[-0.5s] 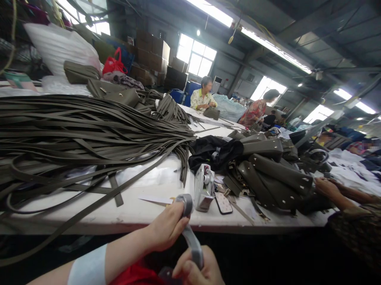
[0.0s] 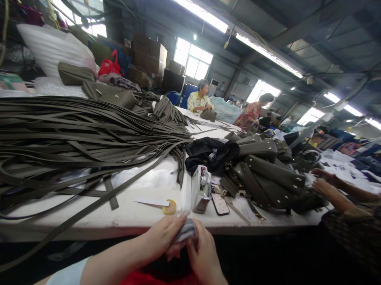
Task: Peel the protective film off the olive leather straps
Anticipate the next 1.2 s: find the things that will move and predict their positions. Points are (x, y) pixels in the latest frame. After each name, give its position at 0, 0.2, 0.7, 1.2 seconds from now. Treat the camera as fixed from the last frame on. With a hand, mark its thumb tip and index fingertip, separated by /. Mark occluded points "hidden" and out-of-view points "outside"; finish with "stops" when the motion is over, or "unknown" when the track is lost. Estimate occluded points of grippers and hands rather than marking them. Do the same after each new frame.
film-covered olive leather strap: (186, 230) (172, 226) (196, 229) (187, 221)
left hand: (187, 211)/(187, 241) (175, 196)/(185, 198) (193, 230)/(180, 247) (192, 213)/(190, 224)
right hand: (188, 236)/(185, 226) (159, 263)/(152, 275) (204, 227)/(199, 225) (193, 231)/(178, 234)

